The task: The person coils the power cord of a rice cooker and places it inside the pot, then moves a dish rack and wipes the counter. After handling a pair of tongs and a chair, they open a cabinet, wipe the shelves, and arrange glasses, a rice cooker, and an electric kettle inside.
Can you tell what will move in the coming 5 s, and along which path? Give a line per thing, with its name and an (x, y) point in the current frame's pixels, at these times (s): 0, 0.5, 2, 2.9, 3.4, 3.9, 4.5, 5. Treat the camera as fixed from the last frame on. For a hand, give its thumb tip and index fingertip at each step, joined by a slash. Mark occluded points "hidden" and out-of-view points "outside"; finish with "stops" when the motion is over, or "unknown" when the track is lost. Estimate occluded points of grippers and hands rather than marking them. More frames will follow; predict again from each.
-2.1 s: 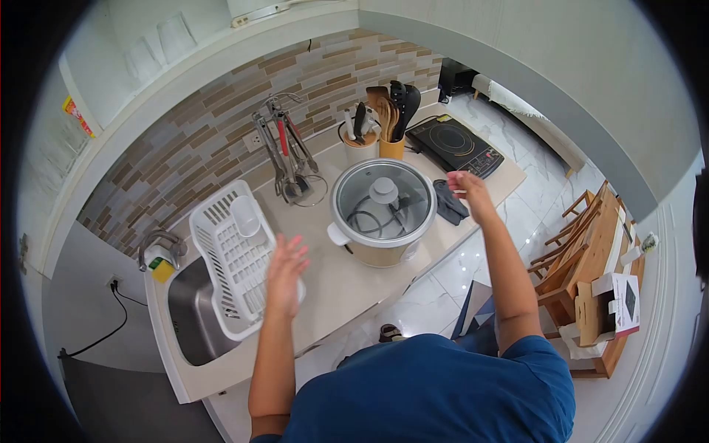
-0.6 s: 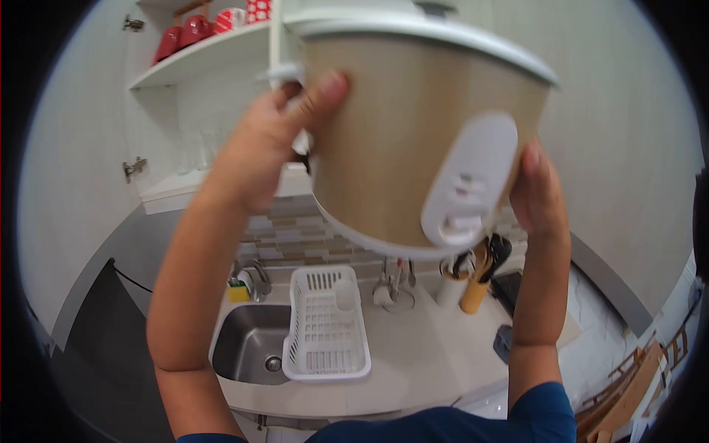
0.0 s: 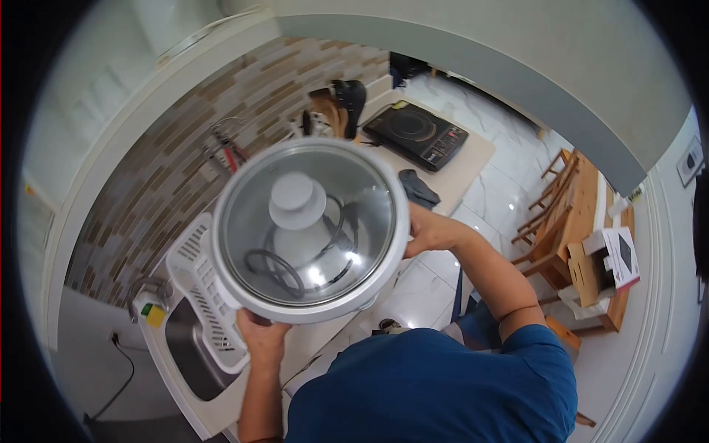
gold rice cooker with glass lid: (310, 230) (336, 224) stops
dark gray cloth: (418, 189) (418, 189) (318, 339) (316, 334) (320, 335) (320, 337) (388, 365) (391, 362)
wooden chair with gray seat: (567, 349) (567, 349) (567, 349) (567, 349) (567, 349) (567, 349) (547, 371) (544, 367)
left hand: (294, 315)/(258, 285) (325, 277)/(299, 261) (323, 350)/(323, 335) (325, 343)/(327, 329) (323, 345)/(325, 331) (322, 346)/(322, 330) (401, 369)/(406, 350) (405, 370)/(406, 357)
right hand: (398, 261)/(368, 193) (389, 231)/(366, 191) (365, 403)/(364, 396) outside (404, 439)/(404, 436) (528, 431)/(526, 429) (574, 405)/(568, 403) (556, 415)/(545, 406)

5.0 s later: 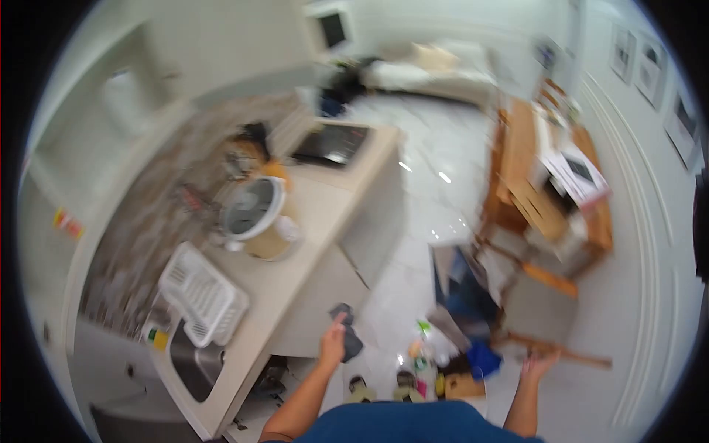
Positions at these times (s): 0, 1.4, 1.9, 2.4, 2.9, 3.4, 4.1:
dark gray cloth: (347, 333) (527, 342) (533, 342) (477, 411) outside outside outside
wooden chair with gray seat: (539, 316) (543, 315) (549, 313) (527, 370) (432, 408) (366, 439) (331, 426)
left hand: (341, 325)/(343, 316) (538, 321)/(535, 327) (541, 309)/(545, 317) (475, 385)/(497, 387) outside outside outside
right hand: (559, 355)/(547, 351) (588, 348)/(587, 350) (619, 324)/(617, 327) (639, 321)/(640, 323) (539, 361)/(541, 348) (382, 415)/(392, 407) (357, 405)/(366, 391)

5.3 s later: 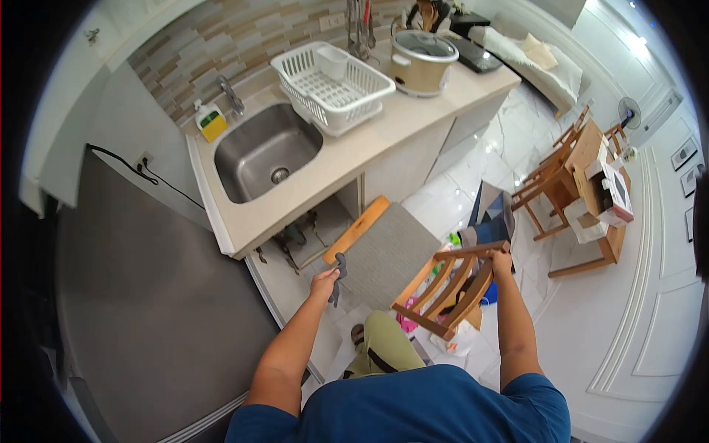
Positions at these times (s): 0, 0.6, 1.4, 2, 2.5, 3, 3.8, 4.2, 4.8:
dark gray cloth: (338, 277) (361, 132) outside hidden hidden hidden hidden outside outside
wooden chair with gray seat: (408, 264) (420, 249) (369, 161) stops
left hand: (338, 270)/(338, 269) (346, 110)/(341, 98) outside unknown
right hand: (489, 253)/(491, 251) (486, 256)/(488, 255) (465, 204)/(466, 214) unknown

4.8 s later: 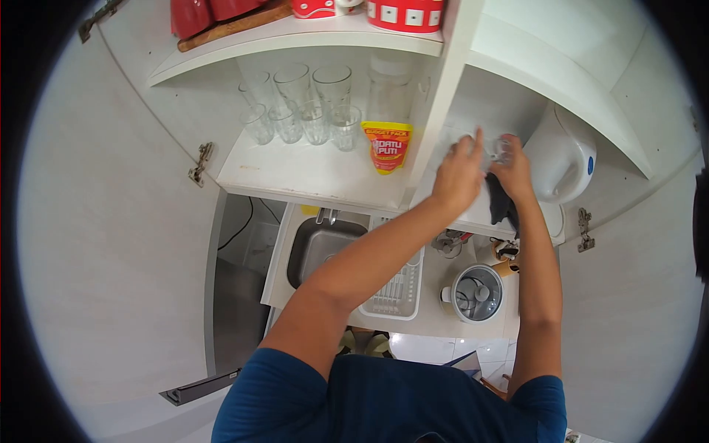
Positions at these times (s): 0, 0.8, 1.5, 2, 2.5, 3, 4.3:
dark gray cloth: (501, 202) (501, 202) (504, 184) (468, 168) (467, 202) (454, 167) (569, 220)
small clear glass mug: (458, 153) (270, 158) (279, 154) stops
small clear glass mug: (500, 152) (319, 149) (324, 158) stops
left hand: (479, 177)/(476, 131) (277, 157)/(249, 124) (279, 191)/(247, 165) (254, 233)/(234, 210) (291, 240)/(278, 215) (317, 251)/(308, 223) (463, 177)/(453, 154)
right hand: (485, 163)/(504, 139) (309, 165)/(327, 133) (487, 177)/(495, 164) (437, 158)/(444, 145) (441, 201)/(441, 180) (424, 158)/(432, 141) (569, 187)/(577, 185)

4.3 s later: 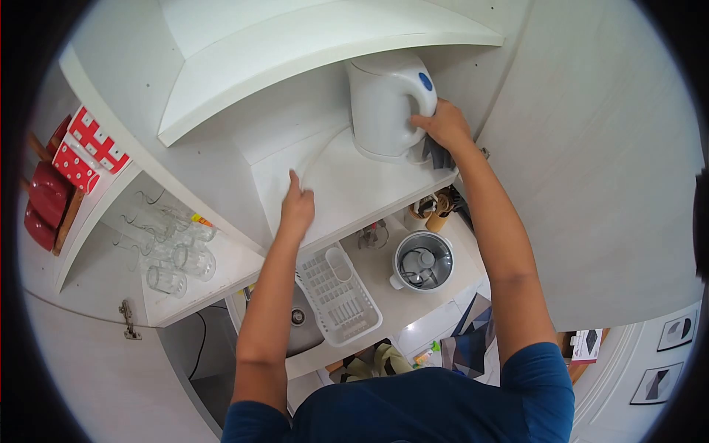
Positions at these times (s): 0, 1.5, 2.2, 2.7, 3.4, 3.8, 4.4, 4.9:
gold rice cooker with glass lid: (422, 261) (422, 261) (422, 261) (422, 261) (423, 266) (419, 274) (423, 294) (475, 226)
dark gray cloth: (439, 153) (359, 126) (421, 155) (449, 266) (458, 263) (454, 273) (496, 317) (504, 314)
white electric kettle: (390, 105) (303, 129) stops
white kettle base with cord: (382, 153) (293, 201) (326, 180) stops
left hand: (309, 191)/(291, 176) (321, 211)/(318, 201) (356, 192)/(355, 181) (355, 190)/(360, 174) (394, 283)/(394, 278) (387, 289)/(386, 282) (348, 306)/(343, 275) (145, 255)/(190, 135)
right hand: (416, 121)/(428, 111) (345, 129)/(339, 124) (414, 165)/(408, 149) (447, 250)/(447, 251) (451, 246)/(448, 248) (449, 258)/(446, 260) (498, 279)/(487, 281) (630, 165)/(605, 150)

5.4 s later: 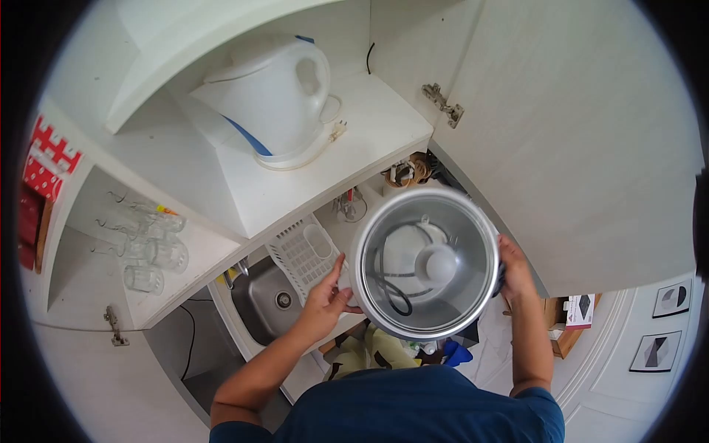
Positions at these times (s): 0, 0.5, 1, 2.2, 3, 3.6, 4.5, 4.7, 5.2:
gold rice cooker with glass lid: (427, 264) (406, 254) (394, 241) (385, 248) stops
dark gray cloth: (500, 277) (447, 270) (436, 260) (426, 127) (414, 138) (379, 141) (305, 164) stops
white electric kettle: (268, 97) (268, 97) (268, 97) (387, 64) (379, 75) (349, 80) stops
white kettle base with cord: (294, 154) (294, 154) (294, 154) (341, 134) (269, 214) (264, 253) (264, 209) (277, 217) (266, 227)
left hand: (349, 291)/(343, 256) (367, 268)/(368, 253) (364, 263)/(359, 247) (336, 164)/(321, 109) (209, 225)/(281, 199) (191, 266)/(268, 233) (262, 270)/(234, 238) (265, 280)/(221, 248) (275, 302)/(202, 267)
right hand: (497, 242)/(487, 242) (442, 251)/(438, 250) (428, 239)/(426, 238) (430, 87)/(438, 86) (414, 88)/(425, 91) (367, 106)/(380, 110) (307, 292)/(306, 277) (306, 297)/(319, 291) (293, 303)/(311, 292)

